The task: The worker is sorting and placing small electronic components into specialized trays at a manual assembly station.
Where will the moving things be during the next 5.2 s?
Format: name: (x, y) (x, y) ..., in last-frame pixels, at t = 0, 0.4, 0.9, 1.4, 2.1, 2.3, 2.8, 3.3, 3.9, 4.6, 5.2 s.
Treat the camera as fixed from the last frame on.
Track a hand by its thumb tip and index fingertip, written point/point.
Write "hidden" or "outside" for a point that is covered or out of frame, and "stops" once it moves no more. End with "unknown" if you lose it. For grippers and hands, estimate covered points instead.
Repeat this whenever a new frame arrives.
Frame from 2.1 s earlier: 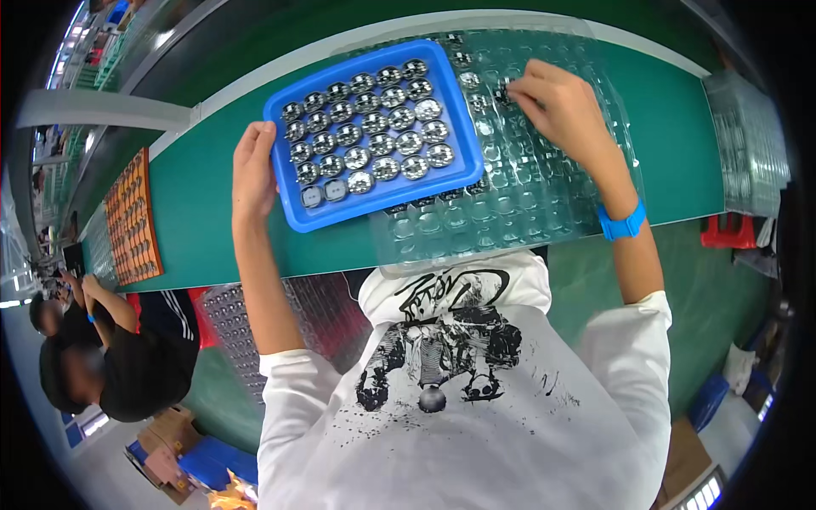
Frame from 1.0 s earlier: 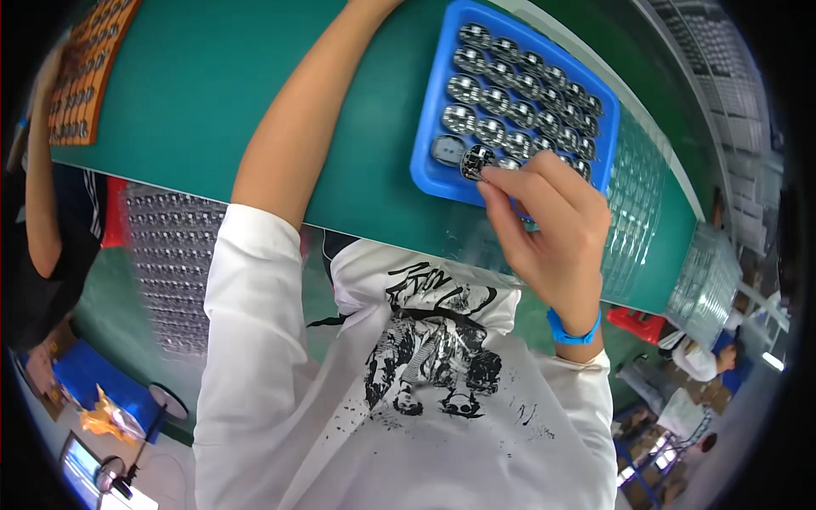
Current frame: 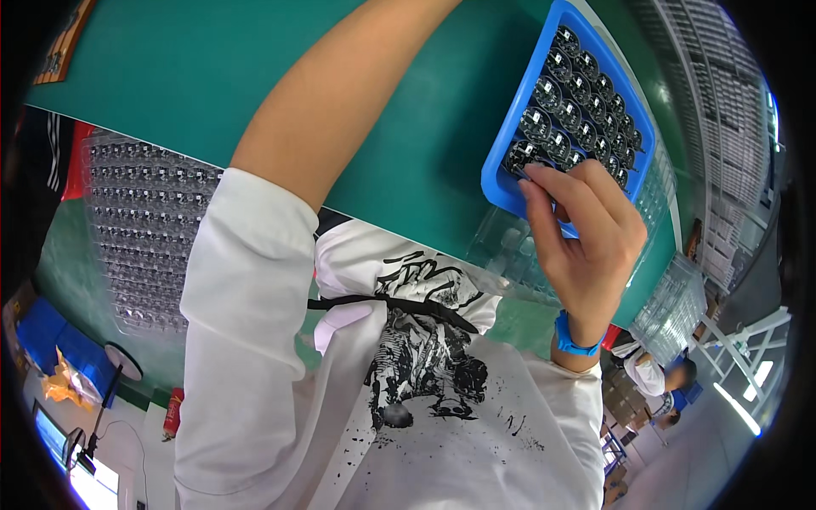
right hand: (535, 184)/(538, 173) (532, 186)/(535, 171) (529, 182)/(533, 173) (529, 178)/(540, 166) (550, 194)/(564, 183) (551, 196)/(555, 184) (548, 197)/(552, 186) (549, 199)/(557, 184) (548, 201)/(556, 189) (541, 195)/(561, 170) (519, 182)/(528, 172)

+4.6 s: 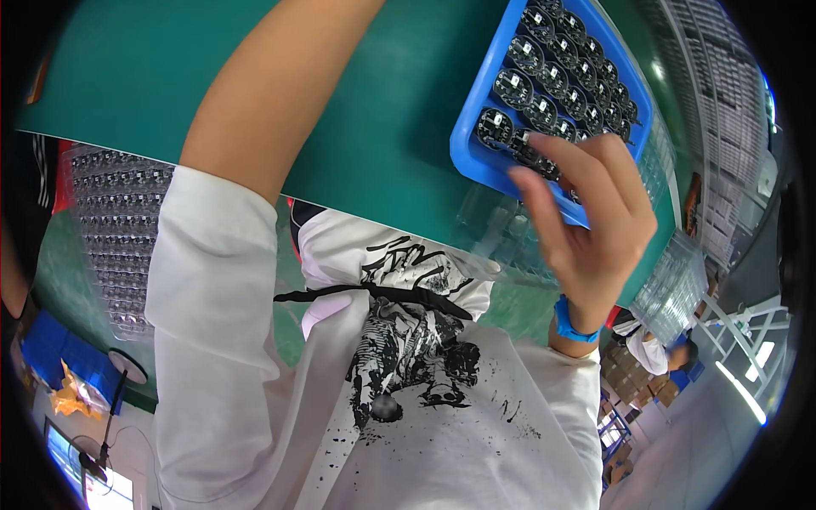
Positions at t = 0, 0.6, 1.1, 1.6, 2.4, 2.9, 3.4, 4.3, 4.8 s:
round black circuit board: (493, 127) (489, 126) (501, 129) (505, 137) (695, 184) (750, 255) (752, 258) (758, 264) (760, 278)
left hand: outside outside outside outside (712, 98)/(662, 76) (742, 242)/(732, 223) (749, 235)/(734, 223) (751, 237)/(736, 220) (761, 247)/(736, 231)
right hand: (527, 171)/(548, 142) (501, 157)/(509, 145) (513, 160)/(519, 148) (511, 168)/(528, 152) (665, 193)/(690, 195) (720, 252)/(748, 235) (732, 246)/(744, 221) (740, 250)/(752, 229) (718, 243)/(762, 239)

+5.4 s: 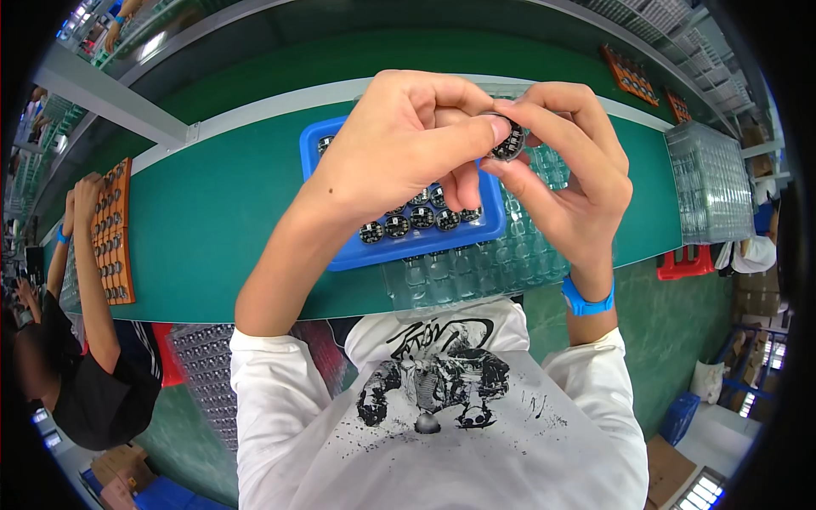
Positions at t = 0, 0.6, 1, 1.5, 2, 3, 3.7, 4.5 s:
blue plastic tray: (403, 189) (403, 189) (403, 189) (403, 189) (403, 189) (403, 189) (401, 179) (368, 84)
round black circuit board: (504, 138) (503, 125) (393, 224) (382, 229) (376, 232) (376, 230) (376, 230) hidden
round black circuit board: (371, 232) (371, 232) (371, 232) (358, 235) (350, 240) (350, 235) (350, 235) hidden
left hand: (499, 124)/(507, 130) (503, 128)/(499, 122) outside (280, 34)/(308, 26) (275, 46)/(302, 35) (304, 27)/(318, 18) (307, 212)/(314, 209) (278, 121)/(294, 138)
right hand: (498, 158)/(506, 107) (496, 147)/(501, 89) (397, 238)/(383, 203) (369, 247)/(360, 222) (375, 248)/(365, 223) (570, 145)/(566, 147) (597, 116)/(594, 114) (593, 118)/(590, 117)

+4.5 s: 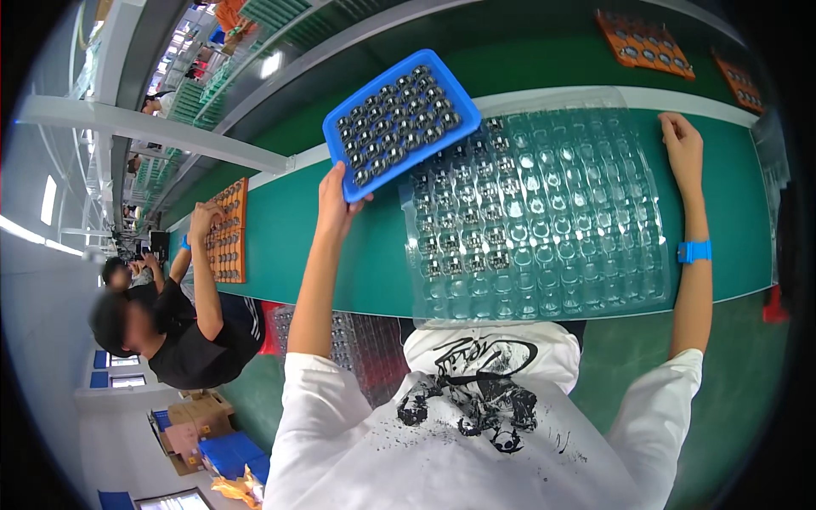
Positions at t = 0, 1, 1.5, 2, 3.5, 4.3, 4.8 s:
blue plastic tray: (400, 124) (419, 55) (394, 72) stops
clear blister tray: (535, 204) (535, 204) (535, 204) (535, 204) (537, 212) (529, 206) (517, 206)
orange twelve-slot fixture: (645, 45) (645, 45) (645, 45) (645, 45) (709, 144) (685, 242) (685, 242)
orange twelve-slot fixture: (738, 83) (738, 83) (738, 83) (738, 83) (738, 83) (738, 83) (716, 76)
left hand: (338, 161)/(357, 172) (358, 75)/(367, 92) (342, 94)/(340, 99) (336, 135)/(334, 126) (419, 233)/(402, 202) (377, 211)/(373, 193) (352, 215)/(360, 205)
right hand: (662, 118)/(661, 117) (657, 117)/(657, 115) (662, 120)/(661, 118) (676, 94)/(666, 92) (729, 177)/(726, 165) (773, 174)/(756, 157) (736, 83)/(731, 81)

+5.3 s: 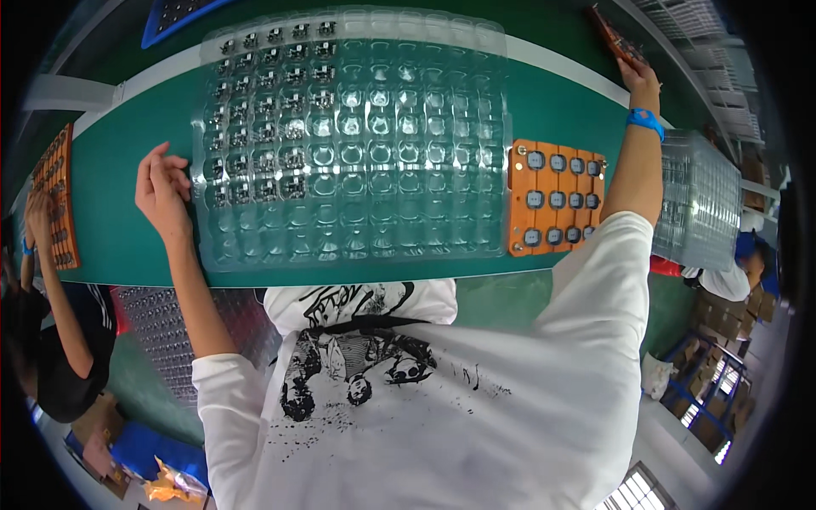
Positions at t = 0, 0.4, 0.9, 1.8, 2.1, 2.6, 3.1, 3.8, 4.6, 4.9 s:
clear blister tray: (351, 134) (351, 134) (351, 134) (351, 134) (351, 134) (351, 134) (389, 138) (379, 131) (380, 122) (380, 122)
orange twelve-slot fixture: (620, 41) (633, 116) (585, 119) (585, 119) (585, 119) (585, 119) (585, 119) (588, 124) stops
round black circuit board: (323, 99) (323, 99) (323, 99) (323, 99) (323, 99) (323, 99) (323, 99) (323, 99) (482, 45) (568, 74)
left hand: (155, 157)/(167, 143) (183, 126)/(197, 113) (192, 123)/(205, 108) (197, 122)/(206, 109) unknown
right hand: (623, 60)/(630, 61) (646, 156)/(645, 150) (643, 198)/(621, 185) (533, 57)/(548, 43) (535, 63)/(557, 46) (579, 67)/(590, 46) (641, 168)/(634, 179) (602, 121)/(599, 137) (496, 48)/(494, 39) (582, 75)/(580, 68)

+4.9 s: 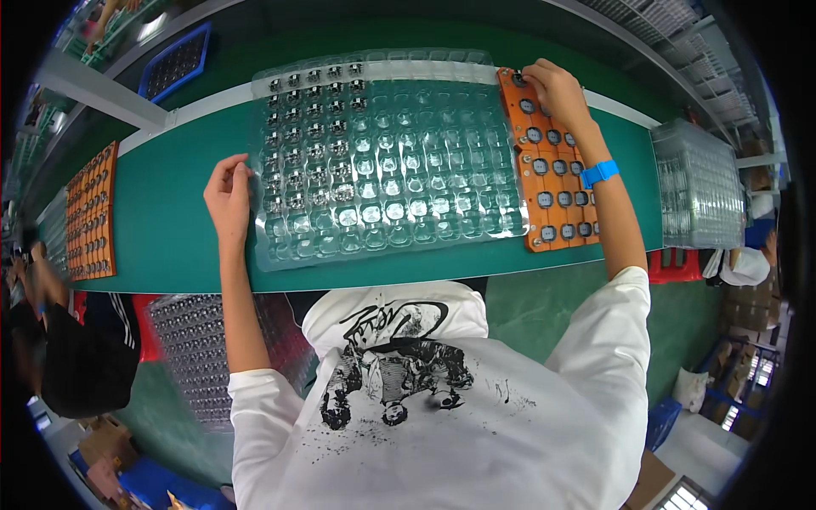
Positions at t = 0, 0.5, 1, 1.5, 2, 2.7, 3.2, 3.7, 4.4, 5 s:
round black circuit board: (358, 102) (358, 102) (358, 102) (364, 103) (528, 105) stops
round black circuit board: (357, 84) (357, 84) (357, 84) (357, 84) (357, 84) (357, 84) (364, 72) (535, 135) stops
right hand: (531, 77)/(528, 73) (532, 80)/(528, 77) (530, 82)/(526, 77) (366, 105)/(374, 99) (541, 102)/(538, 95) (529, 98)/(527, 89) (373, 71)/(373, 68) (552, 143)/(550, 136) (550, 111)/(546, 101) (526, 79)/(524, 71)

